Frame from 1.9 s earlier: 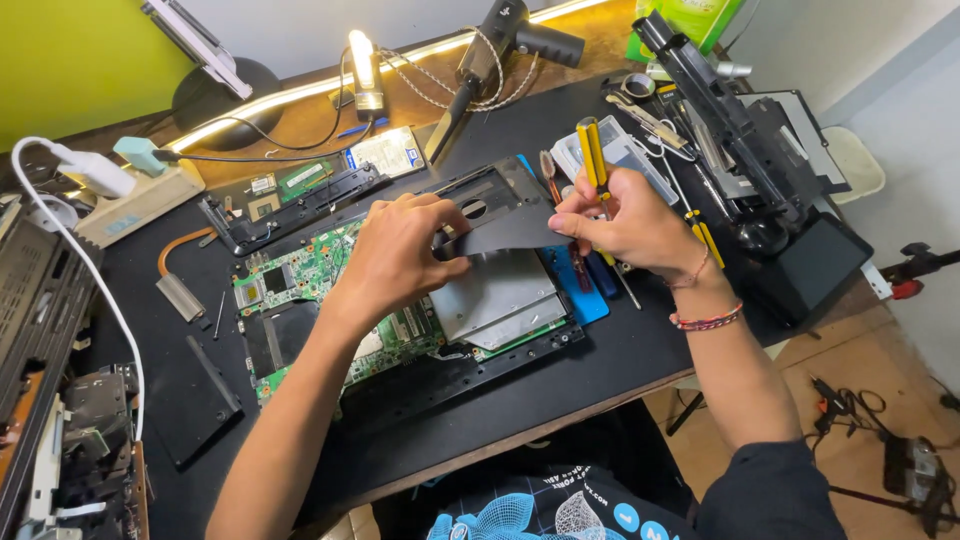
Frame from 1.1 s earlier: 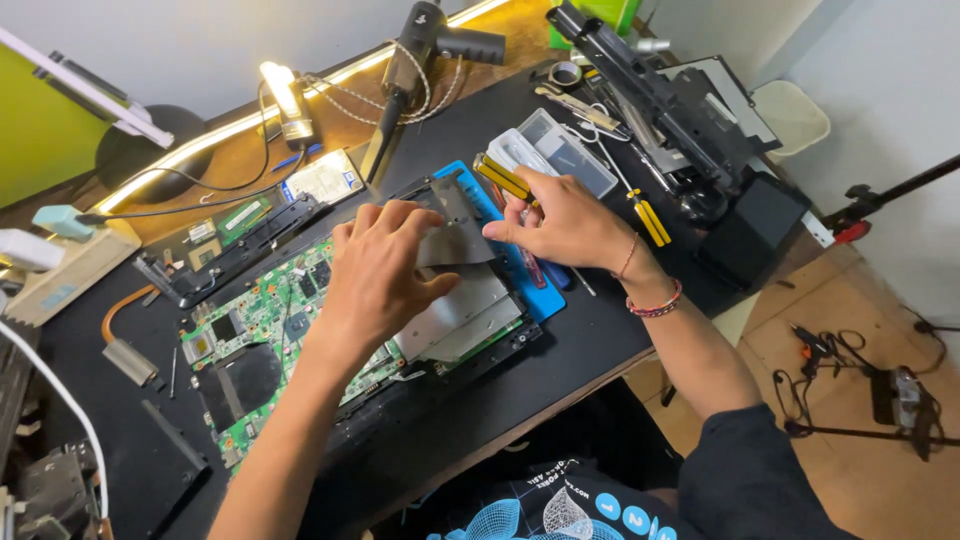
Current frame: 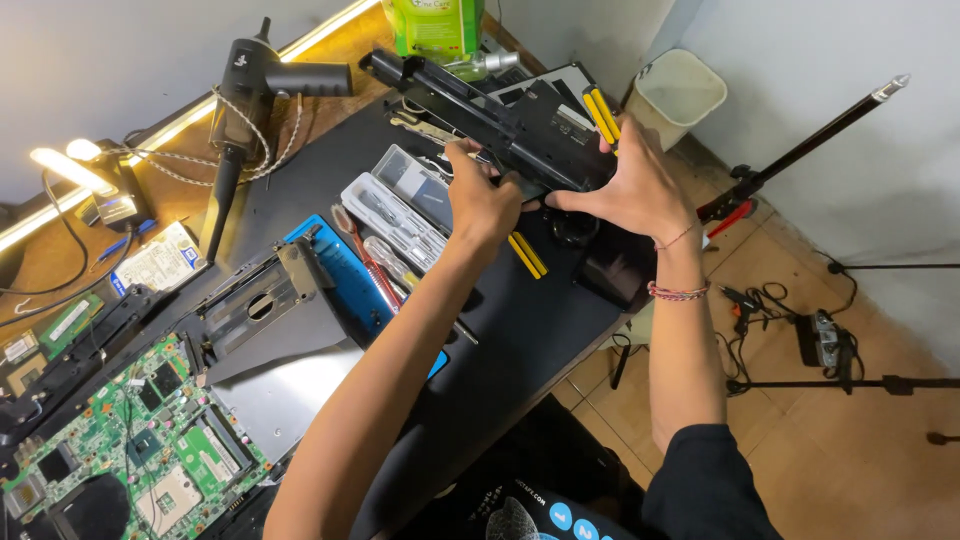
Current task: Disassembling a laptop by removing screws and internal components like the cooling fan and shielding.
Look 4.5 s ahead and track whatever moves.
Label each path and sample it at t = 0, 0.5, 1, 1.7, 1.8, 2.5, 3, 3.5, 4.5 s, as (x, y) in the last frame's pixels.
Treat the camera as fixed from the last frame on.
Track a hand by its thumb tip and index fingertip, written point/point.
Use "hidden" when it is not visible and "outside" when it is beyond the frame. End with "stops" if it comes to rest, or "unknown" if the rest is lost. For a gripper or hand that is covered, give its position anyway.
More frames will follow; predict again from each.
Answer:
yellow and black screwdriver: (606, 126) (643, 107) (649, 106) (568, 132) (567, 132) (491, 188) (212, 348) (100, 445) (32, 444)
silver cover panel with cooling fan: (540, 117) (491, 145) (402, 142) (405, 225) (418, 229) (316, 322) (109, 471) (107, 517) (141, 503)
black plastic laptop casing: (502, 123) (507, 82) (530, 70) (404, 94) (422, 89) (435, 128) stops
left hand: (507, 175)/(480, 149) (471, 187)/(446, 157) (341, 203)/(311, 156) (326, 273)/(315, 224) (331, 269)/(323, 222) (243, 358)/(235, 312) (26, 468)/(15, 444) (20, 475)/(44, 443) (86, 482)/(87, 430)
right hand: (547, 199)/(604, 152) (563, 174)/(615, 106) (561, 162)/(633, 130) (555, 195)/(577, 161) (562, 195)/(575, 159) (477, 198)/(483, 220) (196, 358)/(194, 312) (100, 442)/(72, 425) (60, 458)/(13, 436)

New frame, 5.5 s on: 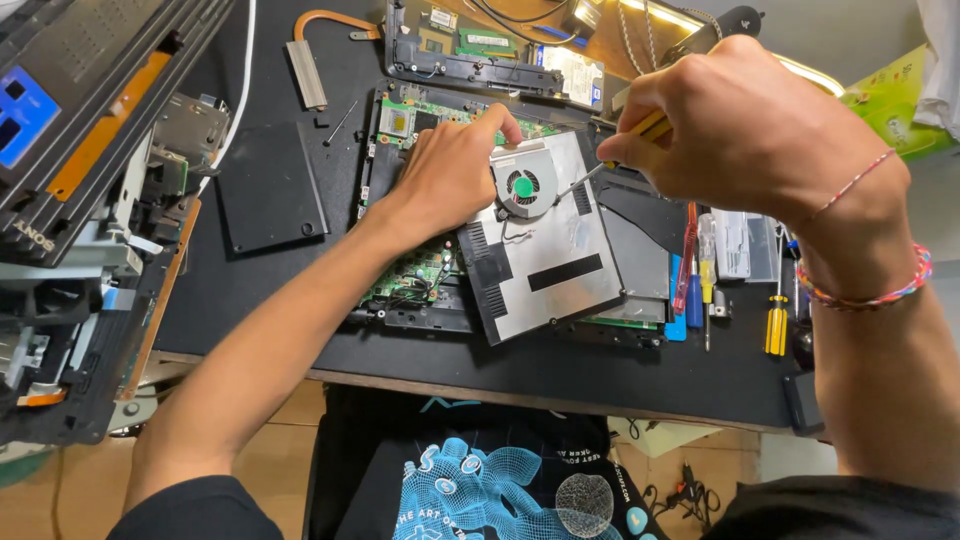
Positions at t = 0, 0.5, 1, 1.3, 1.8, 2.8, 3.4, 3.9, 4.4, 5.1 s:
yellow and black screwdriver: (630, 141) (625, 150) (620, 144) (629, 133) (629, 128) (633, 171) (457, 346) (455, 327) (469, 280) (500, 196)
silver cover panel with cooling fan: (537, 235) (537, 237) (538, 236) (539, 235) (538, 236) (536, 232) (537, 228) (538, 226) (543, 204) (550, 205)
left hand: (459, 166)/(510, 146) (456, 170)/(509, 143) (457, 167)/(507, 144) (460, 167)/(509, 144) (458, 166)/(509, 144) (468, 157)/(509, 141) (485, 145)/(513, 138) (490, 141)/(505, 134) (538, 255)/(523, 232) (510, 201)/(502, 188)
right hand: (614, 152)/(647, 154) (592, 185)/(609, 116) (601, 143)/(630, 102) (604, 163)/(605, 115) (578, 133)/(641, 103) (690, 150)/(677, 145) (508, 280)/(516, 285) (512, 271)/(530, 275) (541, 238)/(556, 240) (546, 231)/(547, 227)

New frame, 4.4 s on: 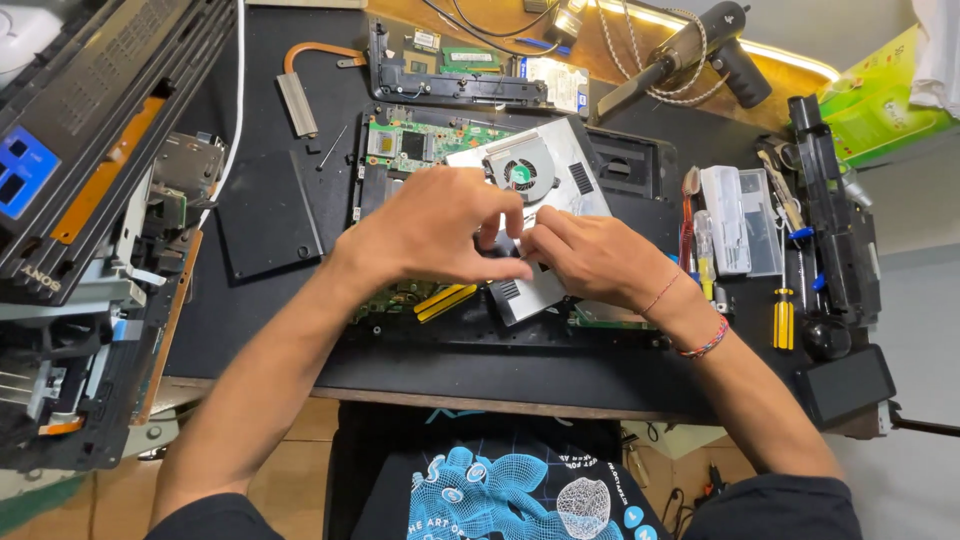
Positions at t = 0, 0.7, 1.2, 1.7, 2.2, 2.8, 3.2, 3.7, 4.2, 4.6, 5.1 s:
yellow and black screwdriver: (462, 293) (487, 209) (523, 229) (535, 226) (489, 193) (628, 153) (570, 160) (558, 150) (551, 130) (529, 138) (540, 168)
silver cover panel with cooling fan: (533, 213) (538, 214) (541, 221) (541, 221) (541, 221) (541, 221) (541, 221) (541, 221) (541, 221) (548, 231) (553, 237)
left hand: (524, 264)/(509, 243) (497, 213)/(488, 201) (524, 241)/(518, 235) (530, 233)/(522, 232) (512, 178)/(501, 170) (479, 118)/(466, 121) (484, 171)/(484, 166) (487, 182)/(489, 183) (487, 189)/(492, 189) (516, 198)/(533, 176) (520, 191)/(537, 188)
right hand: (530, 247)/(545, 248) (534, 241)/(534, 236) (717, 229)/(714, 232) (793, 229)/(789, 230) (554, 208)/(543, 194) (657, 142)/(654, 140) (567, 151)/(578, 141) (555, 136)/(568, 130) (534, 100)/(594, 125) (514, 155)/(529, 139) (543, 168)/(532, 173)

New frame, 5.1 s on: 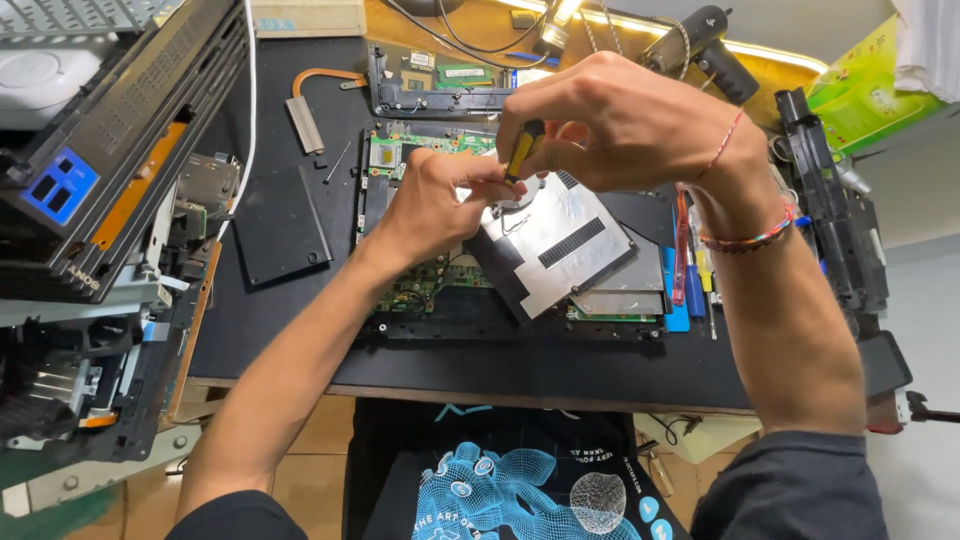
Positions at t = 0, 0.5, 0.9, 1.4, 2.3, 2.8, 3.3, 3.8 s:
yellow and black screwdriver: (518, 162) (533, 146) (527, 147) (522, 158) (507, 153) (497, 155) (506, 144) (502, 151)
left hand: (507, 190)/(523, 185) (504, 188)/(525, 189) (513, 189)/(518, 193) (510, 183)/(517, 150) (524, 184)/(500, 163) (529, 197)/(497, 176) (512, 173)/(520, 163) (512, 181)/(520, 147)
right hand: (521, 162)/(511, 167) (511, 176)/(577, 157) (518, 162)/(567, 143) (491, 192)/(517, 147) (501, 164)/(499, 122) (488, 164)/(509, 126) (488, 143)/(494, 116) (516, 143)/(495, 115)

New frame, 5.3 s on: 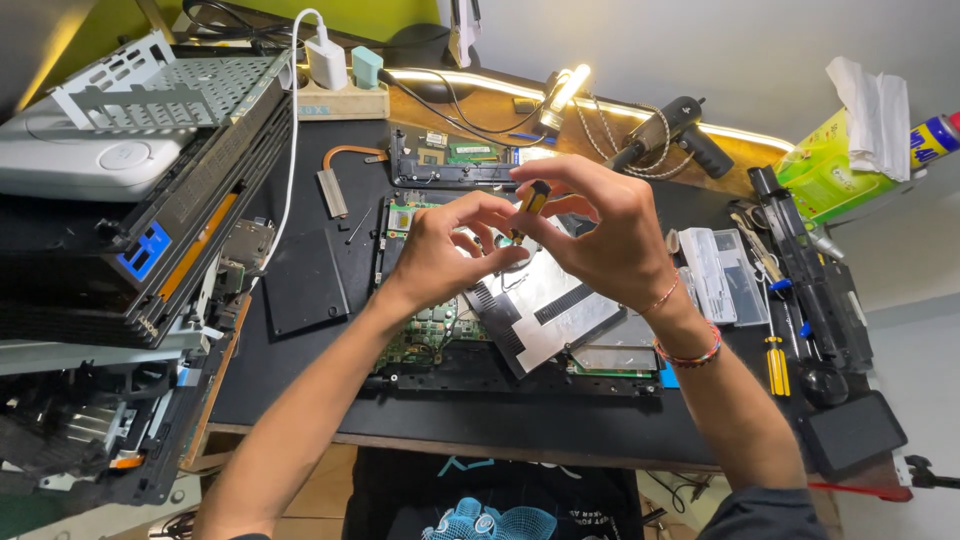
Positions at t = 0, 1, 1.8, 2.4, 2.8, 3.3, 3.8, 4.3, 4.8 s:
yellow and black screwdriver: (526, 212) (537, 216) (532, 219) (513, 227) (521, 216) (528, 214) (529, 216) (546, 213) (561, 206)
left hand: (526, 251)/(519, 217) (476, 263)/(484, 260) (489, 267)/(494, 260) (538, 259)/(528, 224) (526, 255)/(519, 216) (478, 262)/(487, 253) (484, 271)/(482, 270) (492, 262)/(487, 263) (490, 260)/(488, 257)
right hand: (518, 213)/(506, 174) (531, 222)/(526, 185) (523, 225)/(522, 189) (509, 225)/(493, 193) (518, 215)/(510, 175) (523, 216)/(518, 178) (522, 215)/(520, 177) (540, 213)/(544, 173) (557, 197)/(567, 160)

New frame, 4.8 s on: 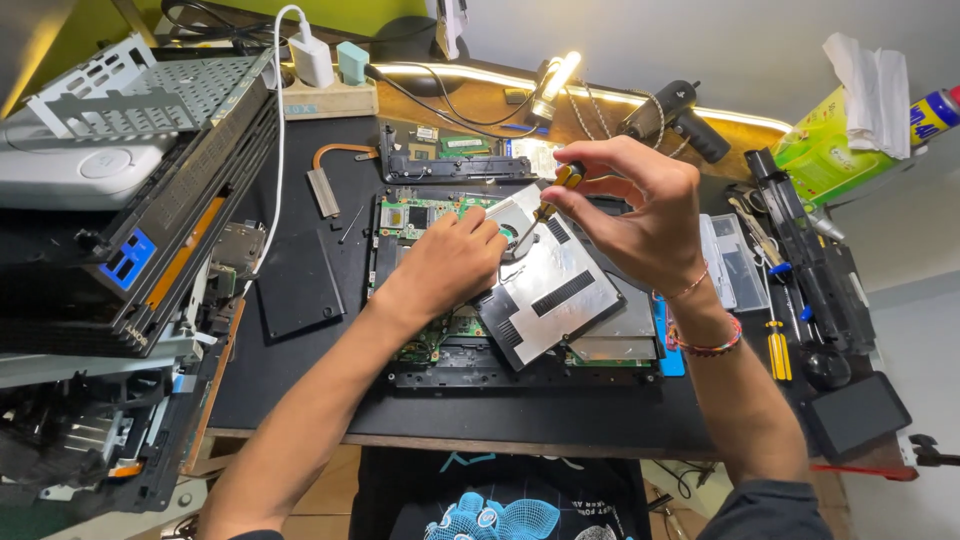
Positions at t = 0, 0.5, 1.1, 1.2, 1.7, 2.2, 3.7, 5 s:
yellow and black screwdriver: (552, 199) (546, 204) (544, 205) (544, 205) (542, 209) (543, 203) (504, 186) (501, 164)
left hand: (486, 255)/(483, 253) (493, 251)/(487, 249) (489, 248)/(489, 246) (490, 247)/(490, 245) (488, 241)/(485, 244) (476, 223)/(476, 220) (465, 240)/(465, 226) (495, 201)/(495, 194)
right hand: (548, 190)/(556, 152) (538, 203)/(533, 163) (533, 205)/(528, 167) (533, 208)/(528, 170) (529, 214)/(522, 176) (533, 206)/(531, 168) (499, 181)/(501, 138) (469, 168)/(483, 131)

